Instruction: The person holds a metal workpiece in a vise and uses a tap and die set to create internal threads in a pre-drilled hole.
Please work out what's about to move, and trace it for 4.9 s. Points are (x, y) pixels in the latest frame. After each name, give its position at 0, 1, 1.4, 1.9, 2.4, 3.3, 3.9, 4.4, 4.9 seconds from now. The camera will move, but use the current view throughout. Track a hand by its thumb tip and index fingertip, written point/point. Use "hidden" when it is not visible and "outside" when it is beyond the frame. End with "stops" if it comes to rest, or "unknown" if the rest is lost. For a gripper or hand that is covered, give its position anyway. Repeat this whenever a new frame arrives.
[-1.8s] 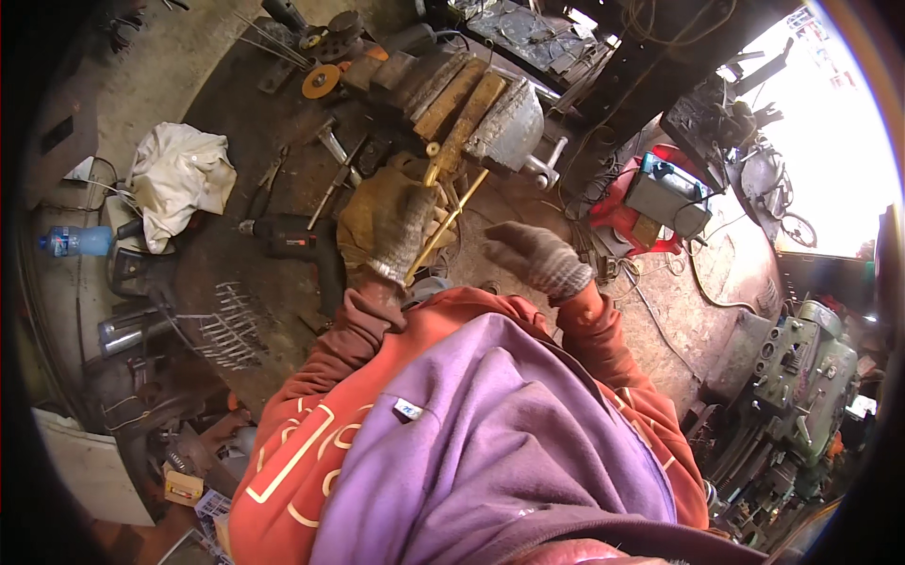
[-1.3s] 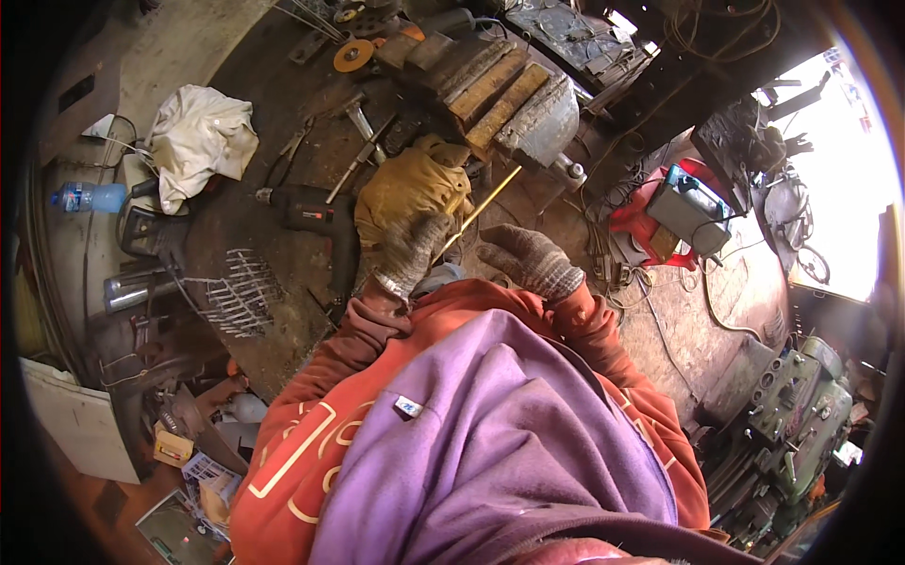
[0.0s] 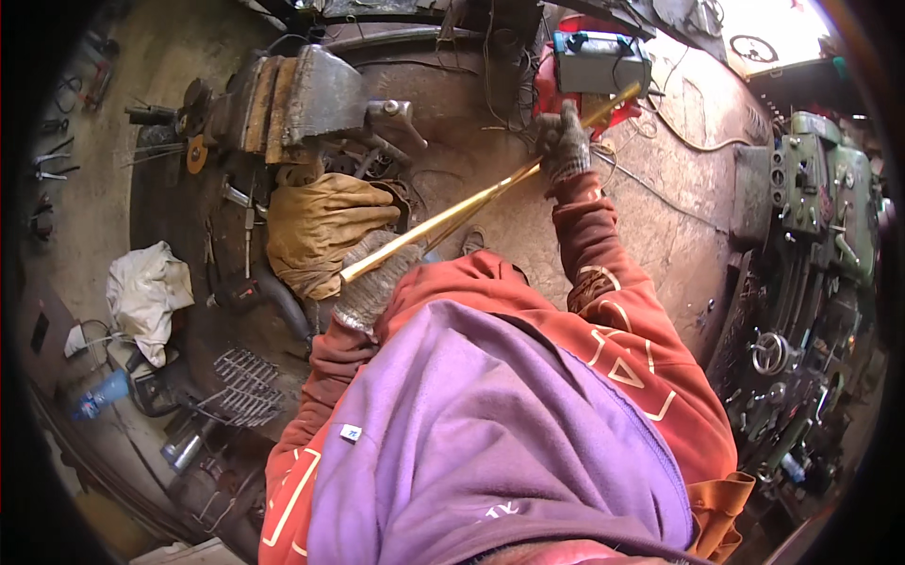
brass rod frame: (464, 209) (496, 211) (489, 214) (541, 185) (567, 194) (486, 213) (456, 224) (455, 232) (485, 217)
left hand: (407, 267)/(406, 255) (389, 276)/(390, 258) (383, 261)/(380, 245) (537, 151)/(512, 102) (590, 180)/(574, 184) (338, 251)/(350, 285) (301, 299)/(317, 305) (316, 290)/(329, 291) (366, 286)/(376, 291)
right hand: (569, 101)/(545, 121) (476, 178)/(477, 173) (466, 186)/(464, 177) (406, 235)/(408, 226) (415, 249)/(410, 240) (582, 135)/(564, 137) (497, 185)/(509, 163) (498, 207)/(517, 182) (546, 204)/(571, 176)

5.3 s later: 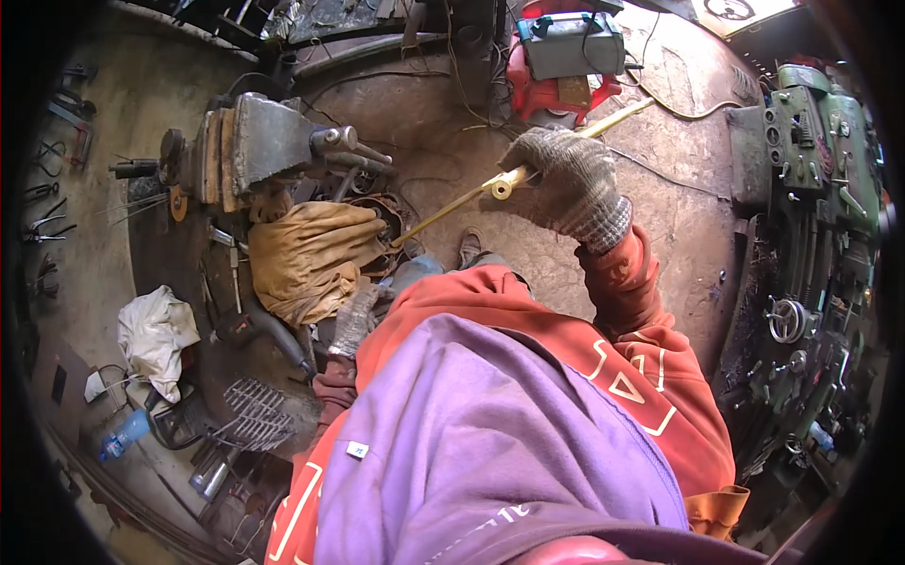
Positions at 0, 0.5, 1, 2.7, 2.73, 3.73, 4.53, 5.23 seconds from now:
brass rod frame: (484, 191) (472, 208) (518, 216) (384, 239) (383, 244) (330, 308) (437, 284) (437, 386)
left hand: (381, 301)/(385, 302) (375, 288)/(380, 284) (419, 204)/(436, 187) (363, 291)/(366, 306) (359, 301)/(363, 317) (331, 398)/(346, 408) (361, 415)/(379, 405) (491, 392)/(494, 383)
right hand: (490, 203)/(512, 166) (471, 215)/(490, 203) (434, 262)/(435, 256) (421, 161)/(429, 131) (433, 141)/(448, 113) (342, 270)/(328, 265) (448, 282)/(433, 280) (440, 363)/(434, 346)

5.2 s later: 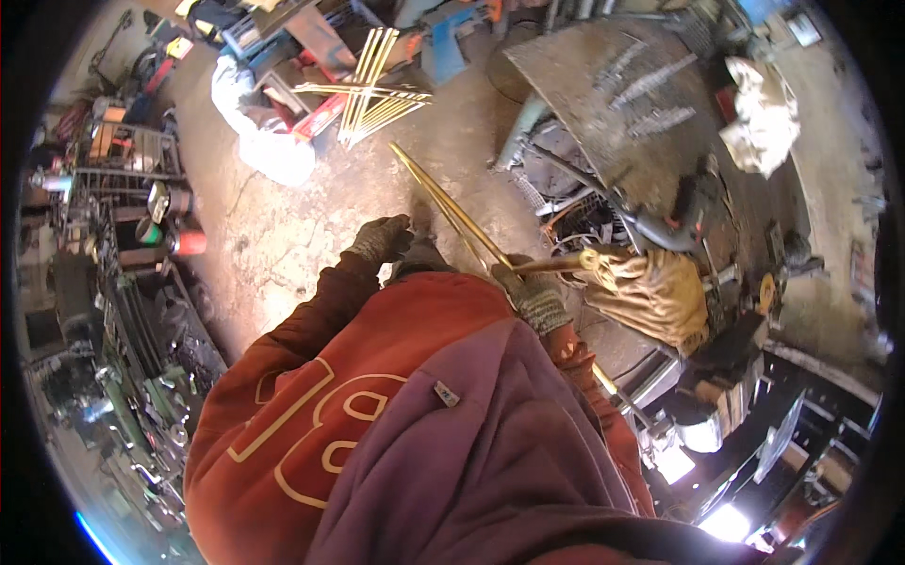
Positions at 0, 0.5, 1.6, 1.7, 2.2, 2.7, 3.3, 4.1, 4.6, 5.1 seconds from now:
brass rod frame: (488, 251) (376, 163) (312, 174) (310, 178) (296, 185) stops
brass rod frame: hidden hidden hidden hidden hidden hidden hidden (386, 106) (384, 117) (364, 141)
left hand: (406, 224)/(407, 227) (354, 191)/(348, 179) (281, 167)/(278, 174) (299, 185)/(296, 193) (333, 240)/(338, 250) (326, 219)/(331, 226) (337, 218)/(341, 226) (329, 154)/(330, 158) (333, 200)/(336, 208) (383, 232)/(385, 239)
right hand: (496, 267)/(504, 263) (360, 167)/(375, 158) (331, 141)/(340, 137) (328, 145)/(336, 142) (305, 149)/(308, 147) (345, 103)/(350, 94) (342, 98)/(346, 94) (387, 101)/(389, 96) (401, 95)/(405, 93) (383, 104)/(384, 102)

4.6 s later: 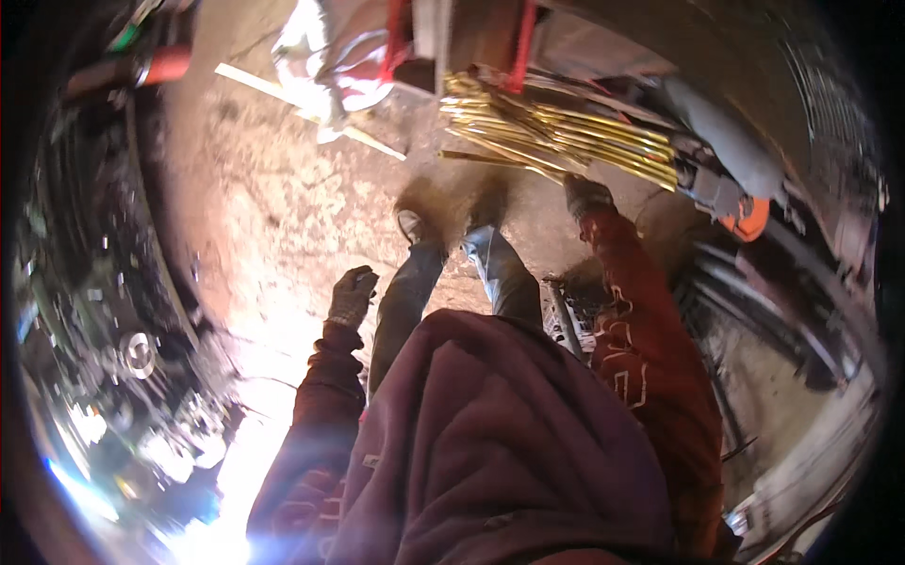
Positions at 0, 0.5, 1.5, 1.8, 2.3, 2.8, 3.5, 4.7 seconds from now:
brass rod frame: (516, 160) (468, 232) (388, 491) (449, 511) (490, 503) (488, 465) (496, 476) (496, 481)
left hand: (374, 274)/(370, 268) (411, 390)/(407, 378) (375, 493)/(378, 486) (441, 515)/(448, 507) (482, 510)/(486, 496) (481, 471)/(484, 459) (489, 482)/(494, 470) (486, 485)/(494, 479)
right hand: (563, 167)/(567, 161) (537, 245)/(540, 227) (353, 493)/(354, 491) (417, 546)/(423, 551) (461, 535)/(467, 534) (469, 531)/(474, 528) (457, 519)/(461, 515) (456, 529)/(459, 529)

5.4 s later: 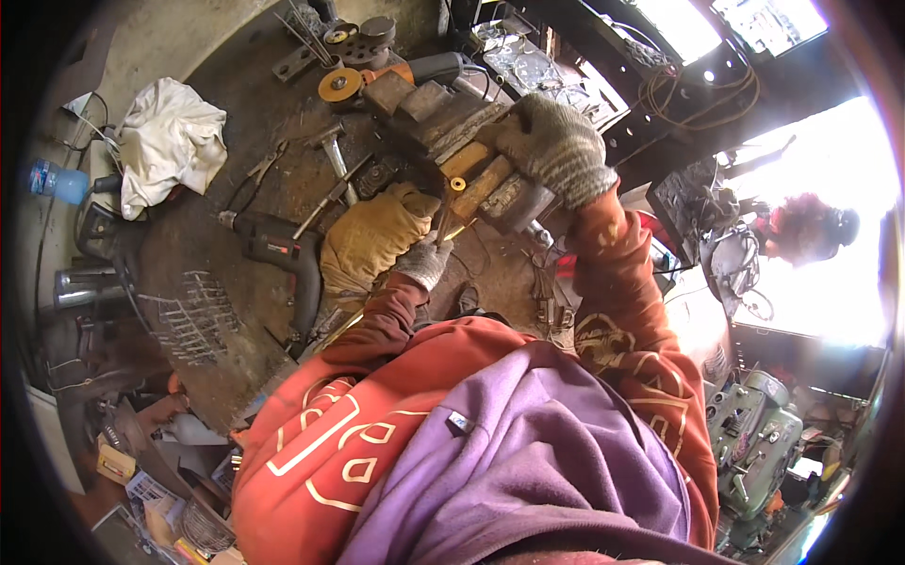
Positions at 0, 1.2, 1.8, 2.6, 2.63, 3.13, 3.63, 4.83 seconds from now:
brass rod frame: (441, 237) (466, 213) (464, 217) (457, 220) (456, 221) (459, 223) (443, 227) (443, 227)
steel vise handle: (544, 240) hidden (545, 238) (559, 223) (560, 223) (571, 218) (553, 225) (538, 171)
left hand: (450, 242)/(438, 239) (468, 223)/(458, 218) (468, 226)/(459, 217) (467, 225)/(458, 219) (467, 226)/(458, 221) (465, 232)/(461, 236) (411, 235)/(397, 227) (344, 215)/(336, 193)
right hand: (483, 138)/(511, 128) (466, 189)/(510, 107) (486, 278)/(508, 252) (561, 157)/(568, 141) (561, 157)/(569, 143) (564, 149)/(570, 141) (562, 141)/(566, 125) (571, 283)/(584, 255)

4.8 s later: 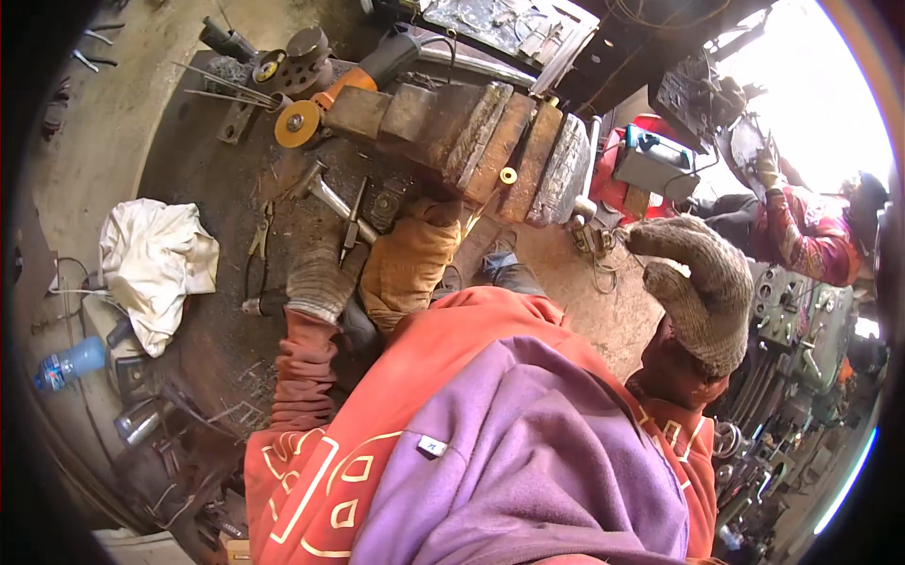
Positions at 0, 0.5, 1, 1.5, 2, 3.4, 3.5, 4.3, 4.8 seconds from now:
steel tap wrench: (351, 233) (356, 182) (526, 143) (536, 150) (488, 123) (547, 147) (552, 152) (522, 140) (503, 134)
left hand: (369, 245)/(350, 224) (349, 180)/(332, 144) (533, 160)/(516, 114) (518, 84)/(522, 81) (524, 155)/(509, 163) (546, 81)/(571, 60) (554, 80)/(580, 64) (548, 192)/(522, 131) (421, 85)/(445, 47)
right hand: (649, 281)/(651, 241) (620, 214)/(622, 158) (531, 123)/(523, 112) (532, 153)/(525, 174) (496, 139)/(474, 100) (536, 157)/(523, 161) (536, 141)/(523, 157) (419, 116)/(425, 103) (535, 153)/(507, 140)

